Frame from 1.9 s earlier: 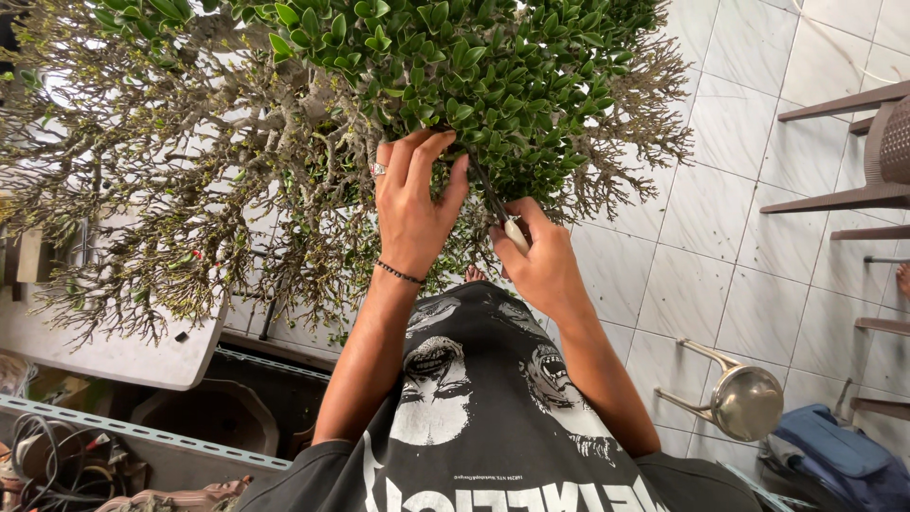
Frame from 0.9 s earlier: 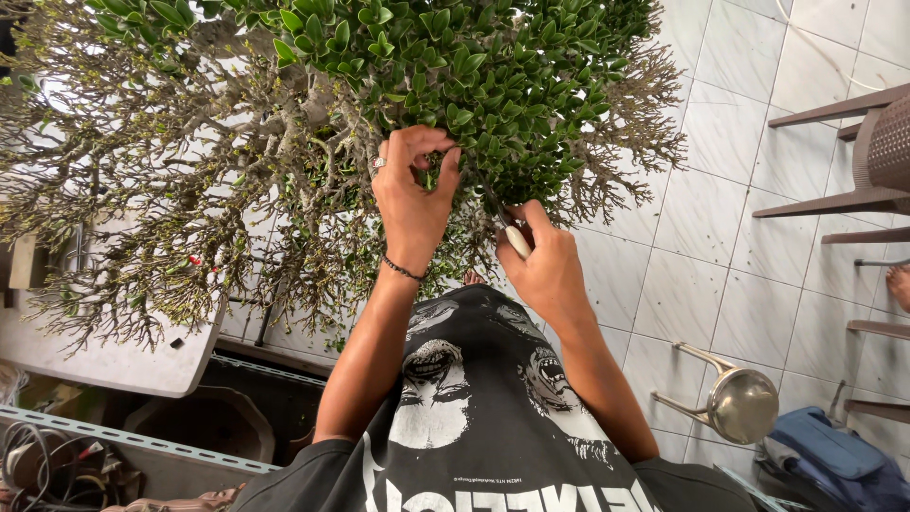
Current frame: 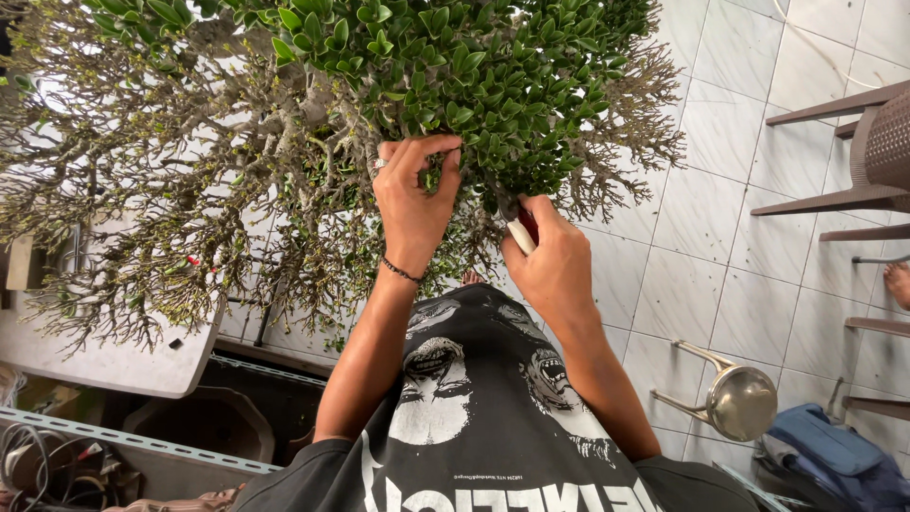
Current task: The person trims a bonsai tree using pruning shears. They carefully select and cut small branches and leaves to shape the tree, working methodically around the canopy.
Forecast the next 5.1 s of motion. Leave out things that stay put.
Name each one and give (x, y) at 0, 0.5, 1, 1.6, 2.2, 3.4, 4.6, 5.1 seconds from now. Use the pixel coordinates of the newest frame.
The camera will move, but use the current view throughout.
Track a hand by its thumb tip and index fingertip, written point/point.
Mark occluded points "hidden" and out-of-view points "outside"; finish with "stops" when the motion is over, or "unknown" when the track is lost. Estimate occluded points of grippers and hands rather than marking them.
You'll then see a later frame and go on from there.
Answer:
red and white pruning shears: (510, 213) (512, 212) (511, 214) (561, 282) hidden (296, 303) (515, 266) (479, 230)
left hand: (452, 152)/(458, 141) (453, 152)/(462, 140) (449, 152)/(459, 137) (466, 156)/(467, 146) (461, 320)/(460, 314) (283, 308)/(304, 299) (457, 200)/(452, 175) (473, 168)/(477, 152)
right hand: (515, 230)/(519, 209) (519, 231)/(524, 198) (520, 235)/(523, 204) (540, 302)/(546, 290) (456, 332)/(477, 278) (437, 299)/(454, 276) (508, 279)/(504, 261) (457, 245)/(483, 232)

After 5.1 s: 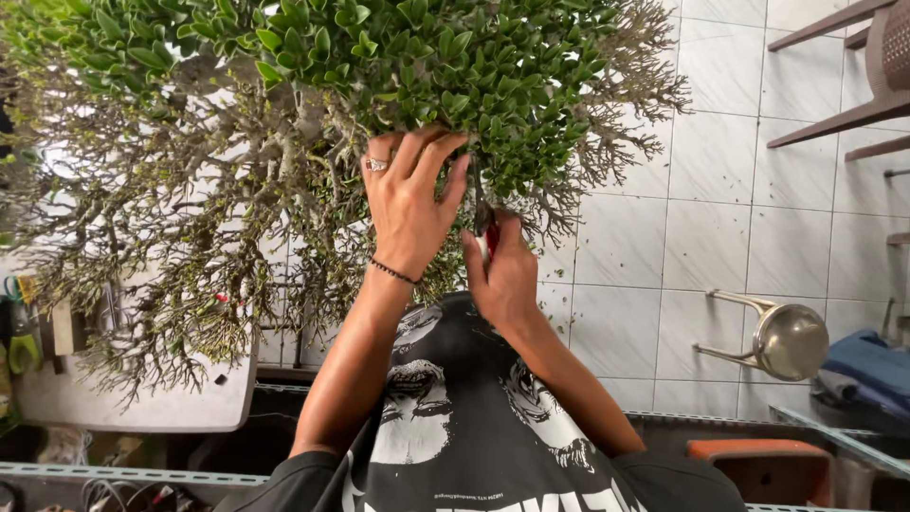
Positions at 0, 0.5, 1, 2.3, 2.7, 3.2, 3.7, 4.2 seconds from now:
red and white pruning shears: (483, 218) (481, 213) (479, 210) (542, 226) (565, 194) (551, 182) (545, 185) (546, 188)
left hand: (465, 155)/(465, 138) (456, 148)/(467, 139) (455, 145)/(464, 138) (468, 177)/(468, 167) (502, 160)/(479, 153) (490, 153)/(474, 154) (481, 156)/(468, 158) (476, 158)/(464, 157)
right hand: (463, 237)/(488, 219) (456, 228)/(490, 209) (458, 226)/(490, 207) (534, 247)/(537, 225) (562, 215)/(576, 175) (549, 197)/(547, 164) (546, 195)/(534, 181) (554, 200)/(540, 194)

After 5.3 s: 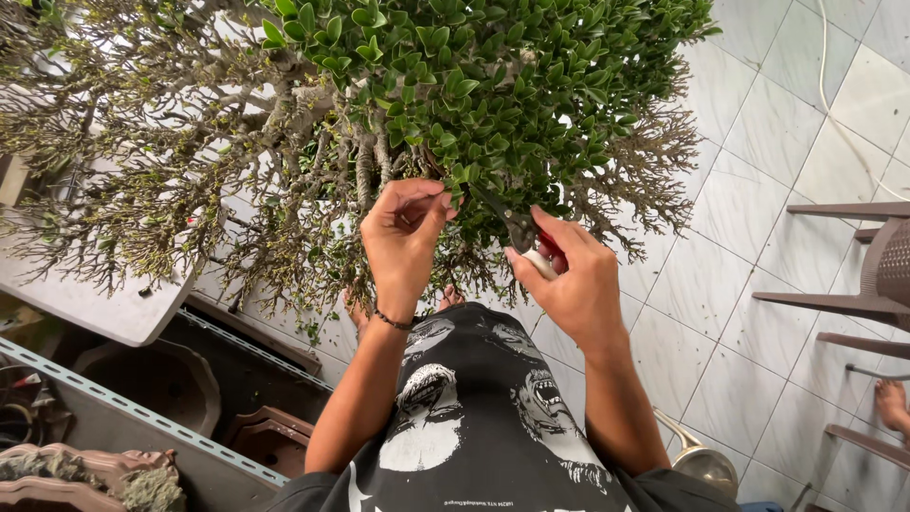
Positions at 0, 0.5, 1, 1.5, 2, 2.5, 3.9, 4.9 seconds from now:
red and white pruning shears: (522, 233) (514, 243) (507, 246) (511, 255) (500, 250) (505, 245) (506, 235) (821, 464)
left hand: (449, 202)/(442, 189) (447, 205)/(444, 191) (445, 201)/(441, 187) (446, 205)/(436, 186) (444, 191)/(436, 179) (447, 193)/(441, 179) (446, 196)/(445, 187) (476, 184)/(474, 160)
right hand: (512, 251)/(532, 213) (506, 260)/(529, 220) (496, 262)/(509, 232) (518, 261)/(503, 266) (505, 254)/(494, 270) (506, 262)/(499, 255) (505, 251)/(498, 242) (798, 461)/outside

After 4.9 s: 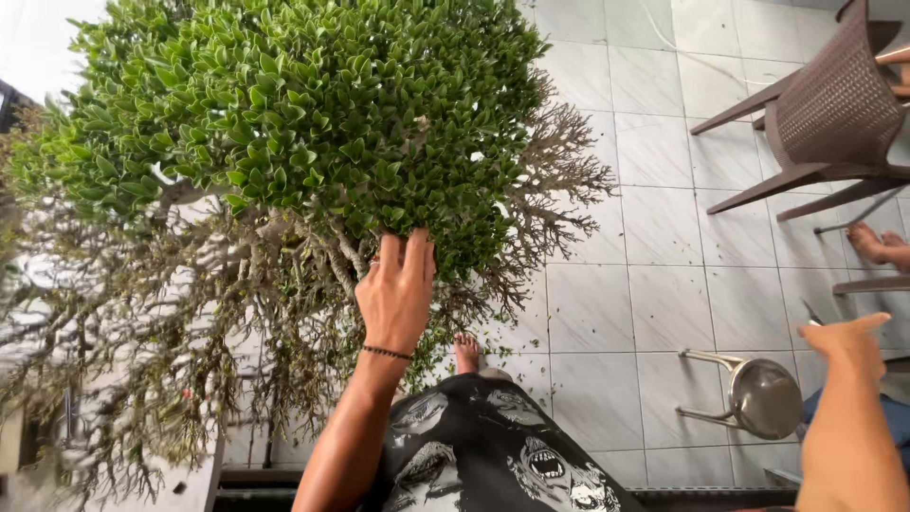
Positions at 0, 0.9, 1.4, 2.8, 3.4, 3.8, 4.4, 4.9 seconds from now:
red and white pruning shears: (816, 320) (629, 352) (495, 375) (325, 376) (334, 387) (357, 392) (315, 404) (351, 366)
left hand: (430, 246)/(420, 230) (439, 280)/(429, 275) (458, 393)/(451, 348) (248, 406)/(275, 404) (263, 417)/(282, 411) (279, 403)/(314, 400) (254, 392)/(289, 401) (369, 354)/(409, 349)
right hand: (799, 328)/(895, 314) (520, 411)/(519, 407) (496, 393)/(500, 371) (453, 375)/(449, 379) (432, 381)/(429, 398) (424, 388)/(431, 404) outside (390, 452)/(385, 347)

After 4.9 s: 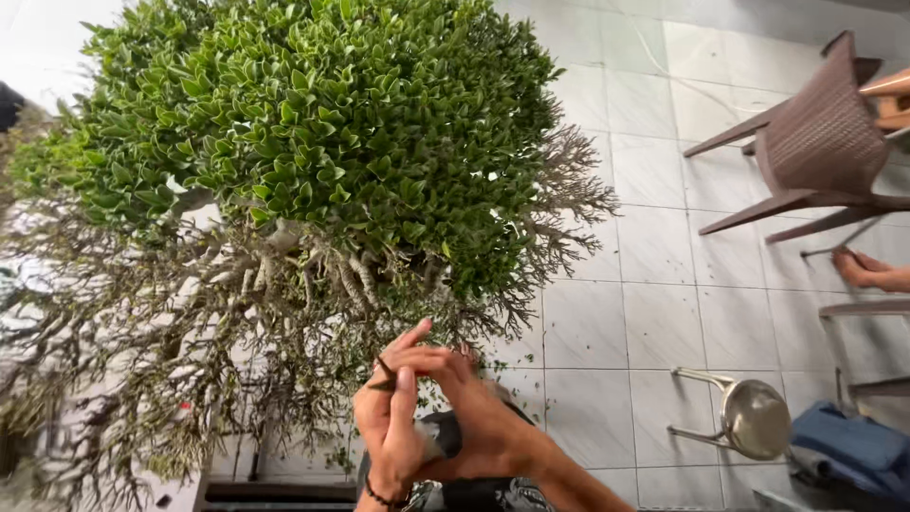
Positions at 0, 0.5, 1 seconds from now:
red and white pruning shears: (388, 383) (556, 321) (552, 375)
left hand: (408, 371)/(445, 367) (478, 277)/(467, 249) (467, 287)/(475, 285)
right hand: (415, 471)/(413, 362) (543, 351)/(546, 350) (540, 390)/(542, 384)

